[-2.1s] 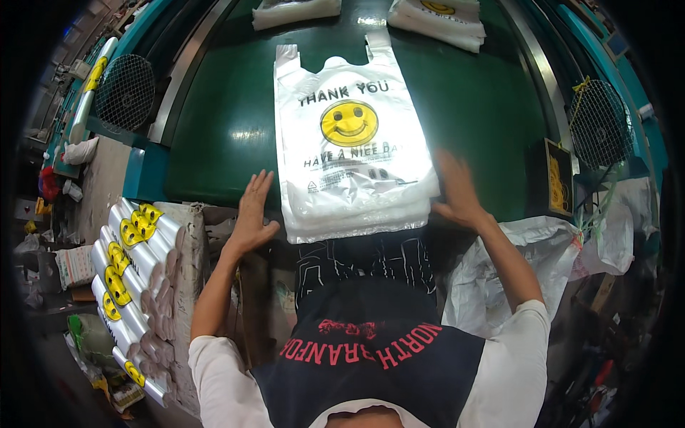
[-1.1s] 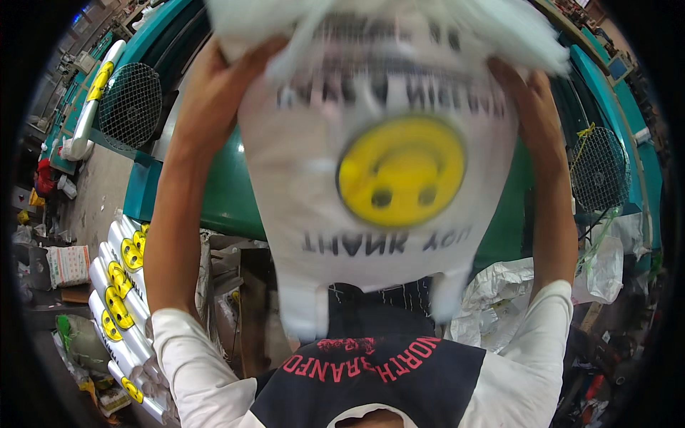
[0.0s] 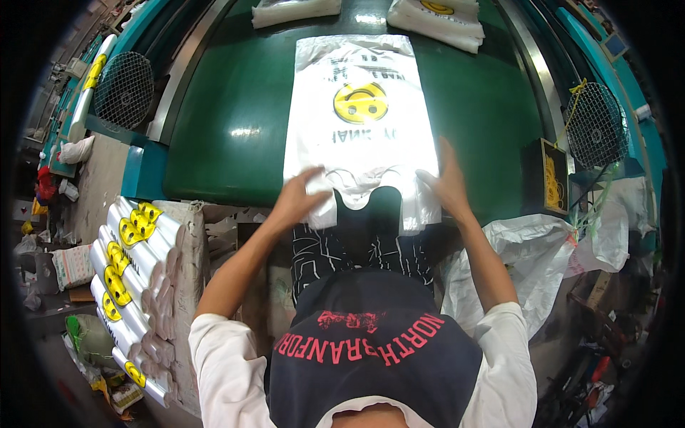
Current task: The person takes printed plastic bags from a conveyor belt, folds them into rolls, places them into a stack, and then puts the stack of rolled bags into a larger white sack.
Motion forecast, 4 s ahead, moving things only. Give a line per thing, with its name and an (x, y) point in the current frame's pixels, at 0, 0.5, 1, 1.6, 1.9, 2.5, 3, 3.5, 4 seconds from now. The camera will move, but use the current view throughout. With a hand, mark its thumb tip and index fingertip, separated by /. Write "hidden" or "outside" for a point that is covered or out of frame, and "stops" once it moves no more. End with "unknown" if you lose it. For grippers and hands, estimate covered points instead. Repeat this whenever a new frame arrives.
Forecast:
stack of smiley-print plastic bags: (360, 120) (363, 115) (355, 104) stops
roll of smiley-print plastic bags: hidden (368, 163) (371, 122) (371, 159) (371, 165) (366, 150) (424, 173) (447, 214) (351, 238)
left hand: (322, 191)/(320, 165) (367, 173)/(371, 141) (369, 138)/(383, 114) (369, 190)/(386, 168) (337, 190)/(329, 171) (362, 146)/(344, 124) (407, 178)/(405, 172) (424, 238)/(439, 209) (331, 255)/(351, 227)
right hand: (420, 175)/(443, 137) (405, 159)/(397, 137) (410, 111)/(423, 123) (431, 159)/(429, 142) (411, 191)/(412, 166) (555, 164)/(559, 171) (555, 168)/(558, 167) (456, 188)/(449, 169) (432, 165)/(421, 146)

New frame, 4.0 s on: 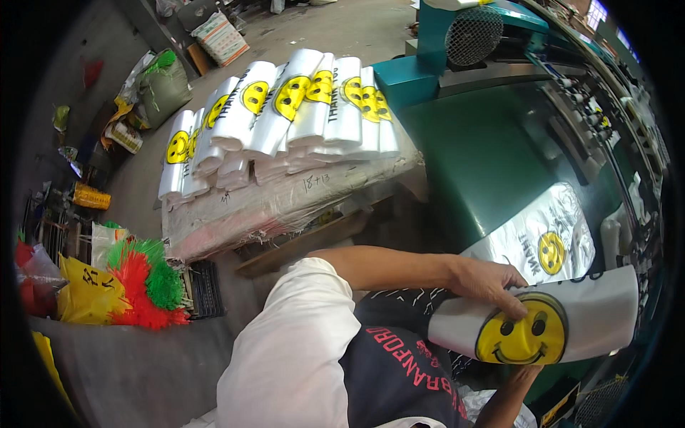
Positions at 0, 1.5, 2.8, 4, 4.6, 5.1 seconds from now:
stack of smiley-print plastic bags: (541, 244) (538, 268) (538, 259) stops
roll of smiley-print plastic bags: hidden hidden (543, 262) (521, 286) (528, 263) (535, 313)
left hand: (521, 320)/(525, 316) (482, 279)/(492, 262) (530, 256)/(533, 253) (490, 287)/(505, 273) (533, 260)/(538, 239) (543, 306)/(527, 301)
right hand: (548, 329)/(550, 312) (499, 360)/(536, 337) (547, 285)/(552, 279) (508, 322)/(529, 305) (581, 372)/(581, 373) (563, 411)/(562, 413)

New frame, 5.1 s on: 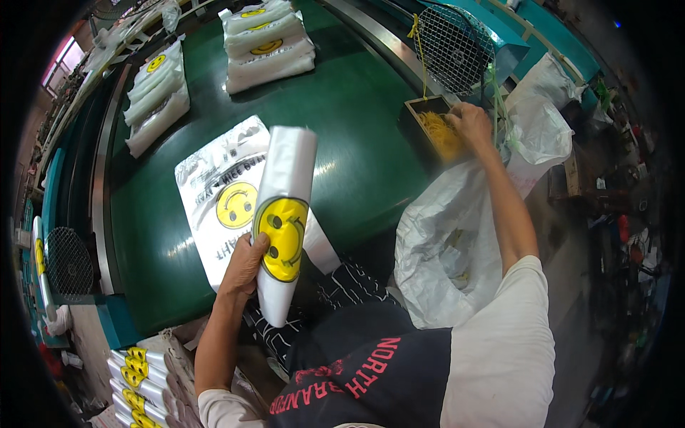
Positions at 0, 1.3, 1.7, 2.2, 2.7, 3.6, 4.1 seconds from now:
stack of smiley-print plastic bags: (230, 201) (230, 201) (230, 201) (243, 209) (241, 215) (242, 209) (234, 195)
roll of smiley-print plastic bags: (284, 227) outside hidden hidden hidden hidden hidden
left hand: (265, 232)/(276, 231) (147, 423)/outside (222, 298)/(239, 295) (218, 247)/(213, 245) (217, 267)/(221, 263) (274, 247)/(259, 221) (251, 233)/(244, 214)
right hand: (448, 113)/(452, 111) (305, 236)/(292, 213) (359, 229)/(361, 242) (332, 239)/(332, 236) (311, 230)/(310, 222) (274, 228)/(271, 219) (279, 188)/(292, 184)

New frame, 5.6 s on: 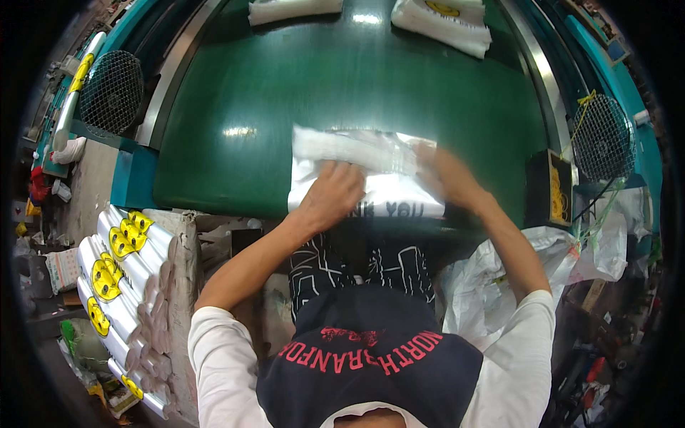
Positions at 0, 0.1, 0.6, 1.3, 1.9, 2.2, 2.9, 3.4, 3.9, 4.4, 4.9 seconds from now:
stack of smiley-print plastic bags: (367, 173) (366, 176) (365, 163) (376, 183) (449, 169) (295, 254) (121, 288) (130, 314) (113, 345) (128, 352) (124, 336)
bunch of rolled smiley bags: (120, 280) (120, 280) (120, 280) (120, 280) (120, 280) (120, 280) (120, 280) (139, 294) (127, 310) (140, 313) (137, 317)
left hand: (360, 209)/(365, 180) (373, 201)/(375, 152) (361, 162)/(357, 132) (378, 184)/(374, 185) (439, 199)/(435, 185) (271, 289)/(255, 265) (112, 300)/(115, 300) (121, 325)/(122, 325) (110, 351)/(112, 342) (123, 356)/(132, 349) (113, 341)/(131, 331)
right hand: (420, 178)/(417, 156) (402, 200)/(401, 162) (401, 144)/(412, 147) (555, 182)/(557, 183) (474, 178)/(471, 161) (436, 104)/(350, 121) (113, 283)/(116, 245) (123, 301)/(126, 282) (115, 277)/(112, 237) (122, 276)/(130, 240) (118, 317)/(126, 274)

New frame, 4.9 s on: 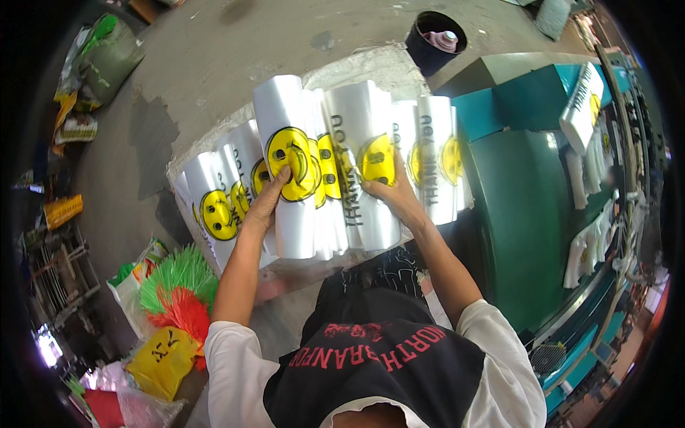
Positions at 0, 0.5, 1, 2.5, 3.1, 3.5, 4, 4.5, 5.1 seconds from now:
stack of smiley-print plastic bags: (289, 166) (273, 167) (290, 163) hidden hidden hidden hidden hidden hidden
bunch of rolled smiley bags: (332, 171) (321, 170) (336, 164) (497, 221) (500, 217) (497, 215) (432, 289) (424, 322) (348, 330)
left hand: (286, 167)/(299, 168) (276, 168)/(289, 167) (290, 169)/(297, 167) (498, 166)/(494, 157) (505, 207)/(514, 163) (511, 211)/(517, 166) (462, 307)/(495, 284) (449, 338)/(477, 331) (368, 345)/(385, 335)
right hand: (366, 186)/(389, 148) (365, 186)/(388, 144) (374, 183)/(389, 144) (536, 251)/(540, 255) (524, 236)/(535, 246) (519, 229)/(534, 236) (449, 336)/(453, 341) (419, 357)/(404, 370) (344, 351)/(326, 349)

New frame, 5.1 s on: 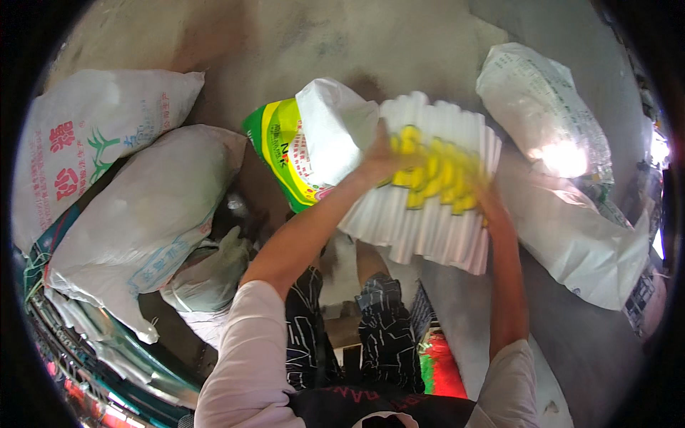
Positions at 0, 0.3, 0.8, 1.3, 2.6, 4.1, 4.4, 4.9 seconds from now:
bunch of rolled smiley bags: (430, 180) (311, 224) (292, 244) (282, 239) (274, 191) (283, 192) (277, 190) (265, 195)
white sack with green and yellow print: (308, 139) (308, 139) (308, 139) (308, 139) (308, 139) (255, 187) (259, 180) (265, 185)
left hand: (421, 165)/(374, 123) (284, 224)/(261, 207) (265, 251)/(246, 242) (261, 247)/(245, 238) (258, 188)/(235, 188) (325, 222)/(335, 212) (310, 206)/(319, 197) (311, 176)/(311, 169)
right hand: (465, 179)/(483, 172) (325, 214)/(359, 173) (291, 233)/(321, 186) (284, 228)/(305, 179) (278, 186)/(286, 142) (318, 171)/(306, 169) (323, 161)/(314, 168) (319, 173)/(319, 174)

